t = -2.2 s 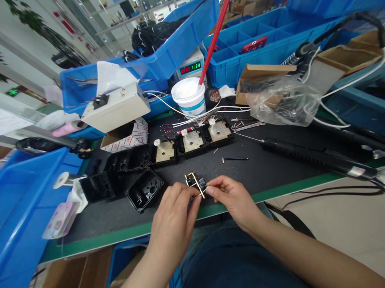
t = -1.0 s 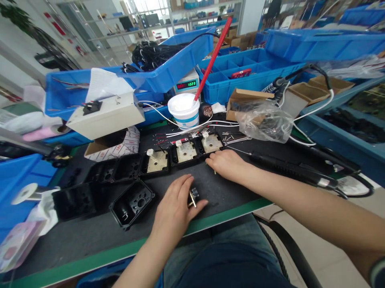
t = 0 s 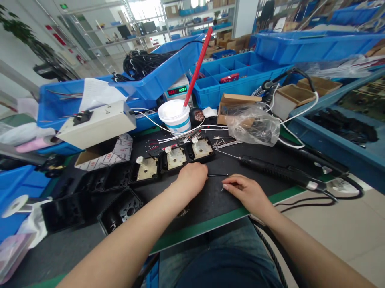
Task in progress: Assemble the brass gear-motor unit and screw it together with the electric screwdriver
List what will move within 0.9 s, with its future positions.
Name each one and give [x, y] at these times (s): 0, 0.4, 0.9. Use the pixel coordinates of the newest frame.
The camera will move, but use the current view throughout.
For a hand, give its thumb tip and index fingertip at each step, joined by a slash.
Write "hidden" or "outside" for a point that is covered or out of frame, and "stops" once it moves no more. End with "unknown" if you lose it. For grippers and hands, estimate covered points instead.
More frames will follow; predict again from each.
brass gear-motor unit: [183, 211] [183, 211] [177, 201]
small silver screw: [223, 189] [218, 190] [184, 200]
left hand: [208, 178]/[203, 176] [193, 176]/[192, 174] [177, 209]/[178, 209]
right hand: [223, 185]/[221, 185] [220, 189]/[222, 186] [186, 199]/[190, 197]

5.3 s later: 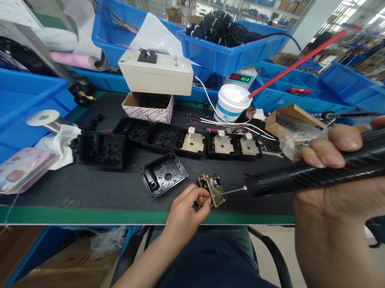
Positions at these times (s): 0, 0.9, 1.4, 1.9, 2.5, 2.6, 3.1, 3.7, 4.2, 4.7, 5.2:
brass gear-motor unit: [212, 190] [213, 189] [213, 190] [213, 191] [214, 190] [214, 190] [215, 190] [214, 190] [216, 189] [219, 195] [231, 185]
black electric screwdriver: hidden [327, 155] [330, 156] [335, 146] [339, 134] [328, 129] [323, 128] [320, 127] [352, 147] [380, 179] [366, 181]
left hand: [206, 199]/[210, 199] [206, 201]/[210, 201] [207, 200]/[210, 201] [202, 191]/[202, 180] [202, 180]/[208, 175] [202, 181]/[208, 176] [203, 180]/[209, 177] [203, 181]/[208, 177] [214, 200]/[206, 170] [232, 195]/[222, 173] [234, 199]/[230, 186]

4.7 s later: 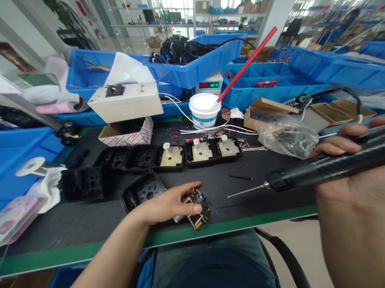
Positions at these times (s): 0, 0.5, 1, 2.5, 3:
brass gear-motor unit: [196, 208] [204, 196] [200, 199] [190, 208] [190, 207]
black electric screwdriver: [340, 161] [332, 164] [315, 159] [252, 175] [238, 180]
left hand: [203, 207]/[202, 183] [209, 210]/[204, 197] [193, 208]/[191, 209] [183, 228]/[185, 223] [184, 228]/[185, 225]
right hand: outside/[383, 128] outside/[349, 142] [369, 143]/[323, 141] unknown

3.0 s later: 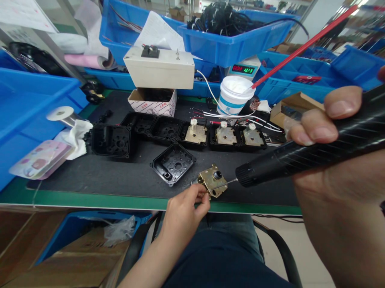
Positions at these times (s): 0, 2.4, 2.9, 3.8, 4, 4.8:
black electric screwdriver: [328, 142] hidden hidden [362, 196] [345, 185] [329, 187]
left hand: [204, 197]/[207, 195] [201, 192]/[202, 178] [202, 190]/[202, 177] [217, 192]/[201, 160] [219, 185]/[202, 159] [216, 173]/[210, 160]

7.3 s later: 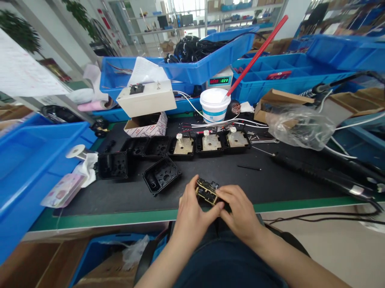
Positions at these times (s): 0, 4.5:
brass gear-motor unit: [207, 192] [196, 191]
left hand: [217, 203]/[197, 177] [183, 191]/[187, 190]

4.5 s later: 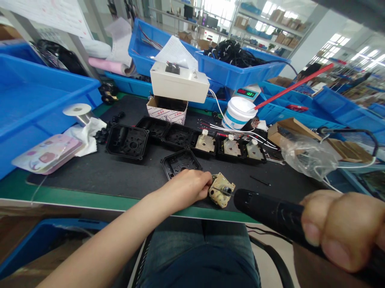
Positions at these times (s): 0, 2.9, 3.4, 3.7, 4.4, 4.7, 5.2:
brass gear-motor unit: [221, 190] [243, 186] [240, 184] [237, 188] stops
black electric screwdriver: hidden [377, 209] [355, 200] outside outside [380, 119] [377, 104]
left hand: [206, 187]/[209, 187] [248, 183]/[239, 173] [244, 193]/[239, 172] [242, 212]/[234, 167] [235, 201]/[236, 168] stops

